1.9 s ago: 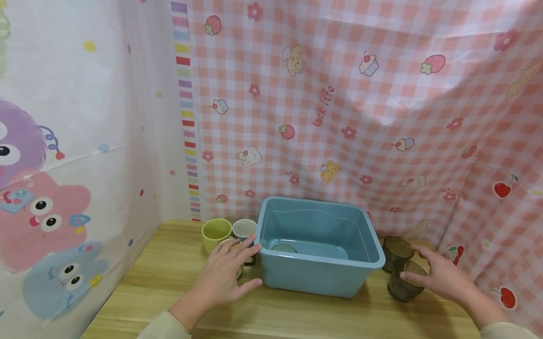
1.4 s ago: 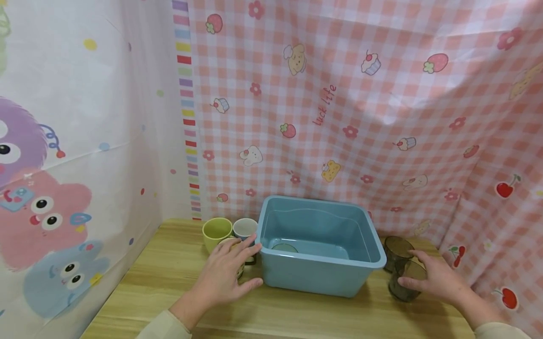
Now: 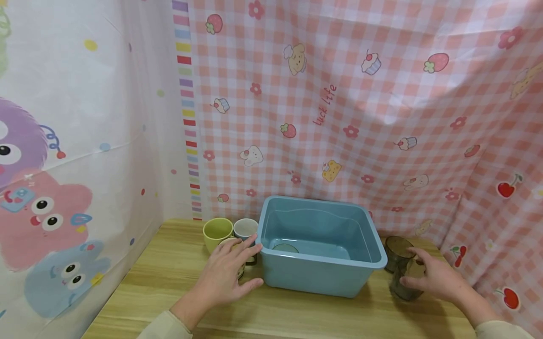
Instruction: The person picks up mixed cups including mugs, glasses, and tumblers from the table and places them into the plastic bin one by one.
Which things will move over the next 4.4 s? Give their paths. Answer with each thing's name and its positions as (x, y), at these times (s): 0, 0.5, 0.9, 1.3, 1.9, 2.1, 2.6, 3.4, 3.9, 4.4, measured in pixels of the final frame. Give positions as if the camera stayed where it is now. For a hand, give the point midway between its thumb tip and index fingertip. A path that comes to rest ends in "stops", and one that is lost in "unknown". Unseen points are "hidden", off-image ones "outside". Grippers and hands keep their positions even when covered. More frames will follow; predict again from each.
smoky gray translucent tumbler: (408, 280) (415, 263) (418, 247) (415, 237) (410, 229) (407, 225) (400, 220) (384, 216) (376, 212) (362, 209)
right hand: (396, 257) (406, 241) (410, 227) (408, 217) (403, 210) (401, 207) (394, 202) (376, 198) (367, 196) (353, 192)

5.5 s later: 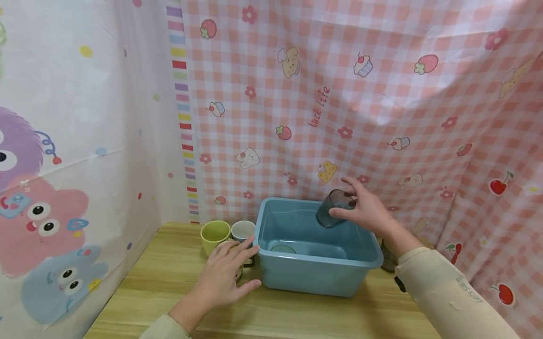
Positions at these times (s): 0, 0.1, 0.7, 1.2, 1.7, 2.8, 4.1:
smoky gray translucent tumbler: (334, 208) (332, 209) (326, 211) (318, 214) (308, 218) (293, 226) (283, 234)
right hand: (331, 192) (330, 193) (327, 195) (319, 197) (308, 201) (291, 209) (277, 221)

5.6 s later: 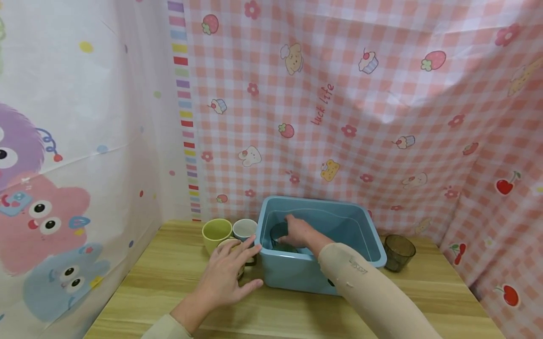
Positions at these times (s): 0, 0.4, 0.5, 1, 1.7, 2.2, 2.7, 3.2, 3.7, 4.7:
right hand: (280, 226) (279, 226) (279, 224) (282, 215) (324, 194) (365, 192) (388, 196) (398, 205) (397, 219) (389, 236)

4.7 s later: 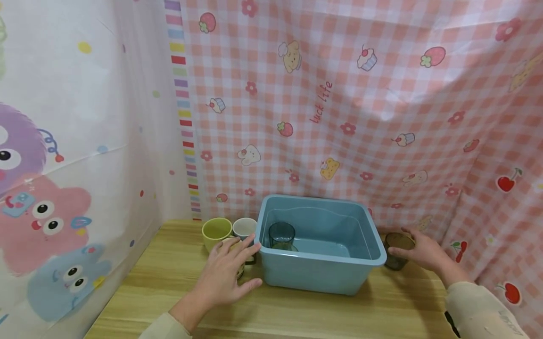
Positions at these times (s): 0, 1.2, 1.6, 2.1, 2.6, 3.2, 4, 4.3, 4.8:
smoky gray translucent tumbler: (397, 251) (396, 251) (396, 251) (396, 251) (401, 248) (411, 218) (356, 177) (329, 180) (310, 190)
right hand: (389, 235) (386, 235) (388, 234) (389, 234) (395, 229) (407, 200) (355, 161) (328, 165) (306, 176)

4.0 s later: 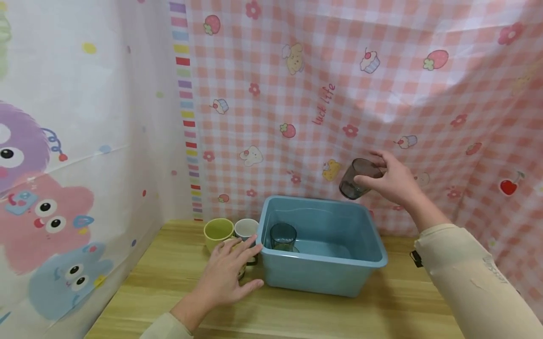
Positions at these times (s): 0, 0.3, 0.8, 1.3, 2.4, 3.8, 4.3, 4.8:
smoky gray translucent tumbler: (358, 179) (331, 181) (312, 191) (306, 205) (310, 221) (310, 234) stops
right hand: (357, 163) (330, 166) (308, 178) (300, 192) (303, 209) (303, 226) (302, 229) (302, 231)

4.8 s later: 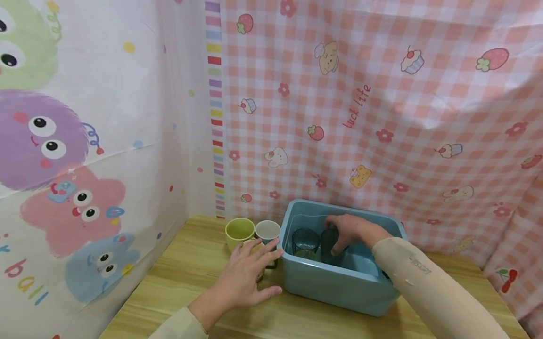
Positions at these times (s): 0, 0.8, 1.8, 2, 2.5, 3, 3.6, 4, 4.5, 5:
right hand: (325, 238) (323, 235) (341, 212) (349, 213) (375, 224) (390, 239) (403, 268) stops

